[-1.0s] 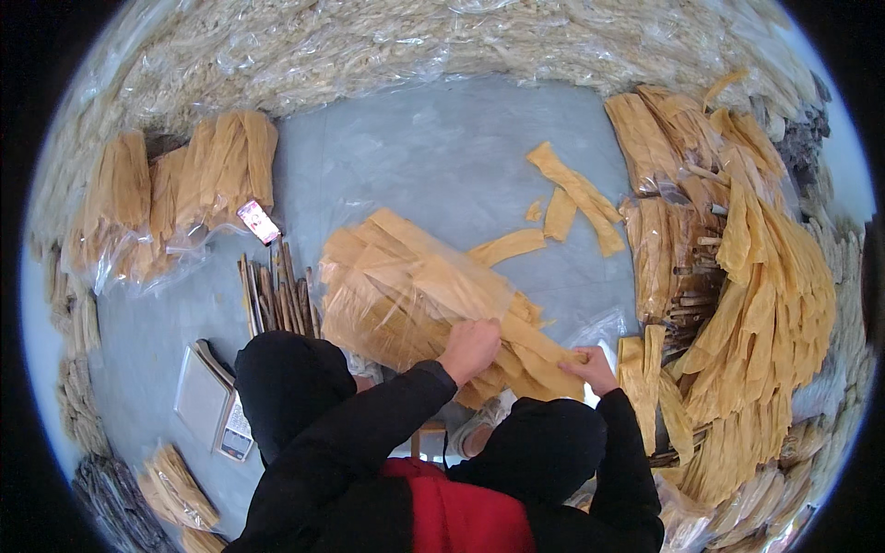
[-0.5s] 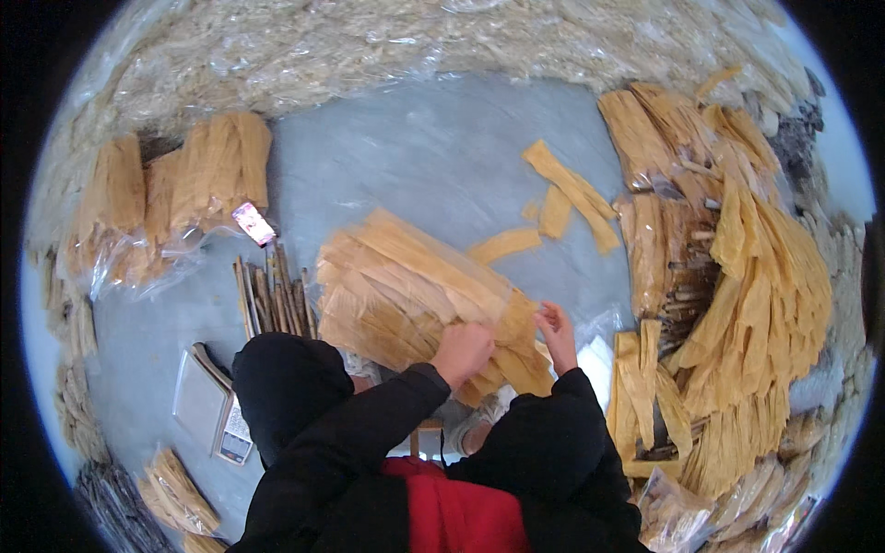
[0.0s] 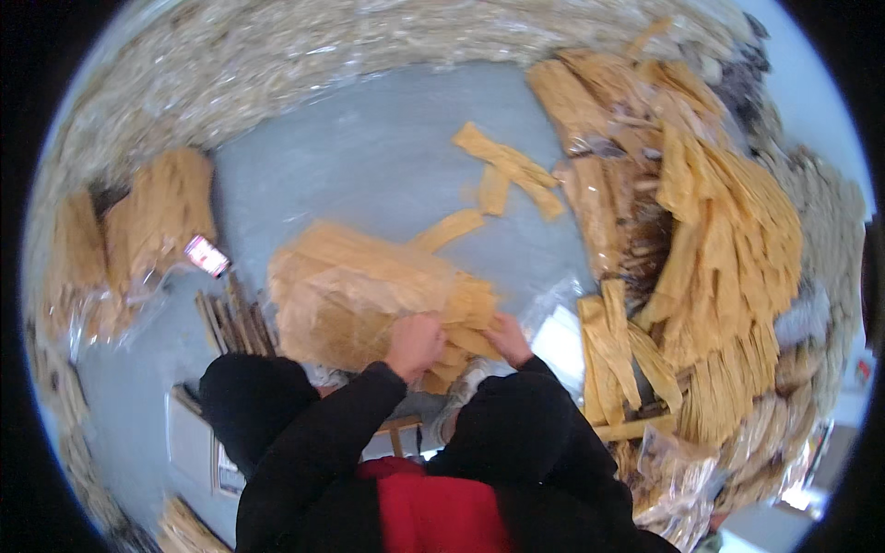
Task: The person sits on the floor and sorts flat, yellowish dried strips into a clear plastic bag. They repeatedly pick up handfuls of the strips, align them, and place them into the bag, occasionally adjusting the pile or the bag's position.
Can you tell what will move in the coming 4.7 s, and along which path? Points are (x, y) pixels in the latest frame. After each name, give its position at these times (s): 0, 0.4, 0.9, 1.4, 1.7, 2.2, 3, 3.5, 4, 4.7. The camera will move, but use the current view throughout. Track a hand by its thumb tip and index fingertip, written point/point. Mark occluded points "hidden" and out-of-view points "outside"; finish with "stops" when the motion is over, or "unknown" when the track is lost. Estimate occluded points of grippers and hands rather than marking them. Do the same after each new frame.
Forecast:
long yellow dried strip: (619, 431) (619, 431) (562, 418) (613, 402) (655, 425) (592, 429) (610, 418) (462, 470) (466, 390) (420, 394)
left hand: (438, 332)/(431, 331) (419, 337)/(405, 339) (403, 341)/(391, 344) (400, 342)/(389, 343) (400, 340)/(388, 340) (403, 346)/(389, 346) (420, 349)/(411, 347) (410, 326)/(412, 331) (422, 325)/(415, 327) (423, 339)/(420, 333)
right hand: (478, 328)/(476, 316) (509, 344)/(522, 332) (526, 426)/(530, 411) (535, 392)/(540, 383) (561, 393)/(563, 388) (572, 430)/(583, 420) (584, 406)/(583, 393) (489, 330)/(480, 300) (476, 339)/(478, 317) (491, 365)/(481, 334)

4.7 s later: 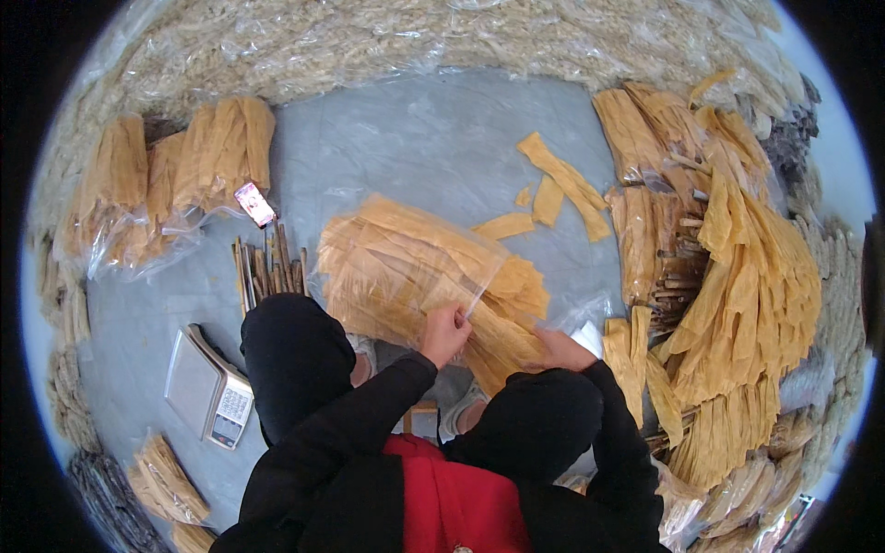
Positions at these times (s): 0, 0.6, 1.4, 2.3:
long yellow dried strip: (509, 346) (484, 348) (448, 303) (435, 281)
right hand: (525, 361)/(521, 330) (530, 371)/(536, 353) (533, 364)/(535, 346) (509, 340)/(510, 333)

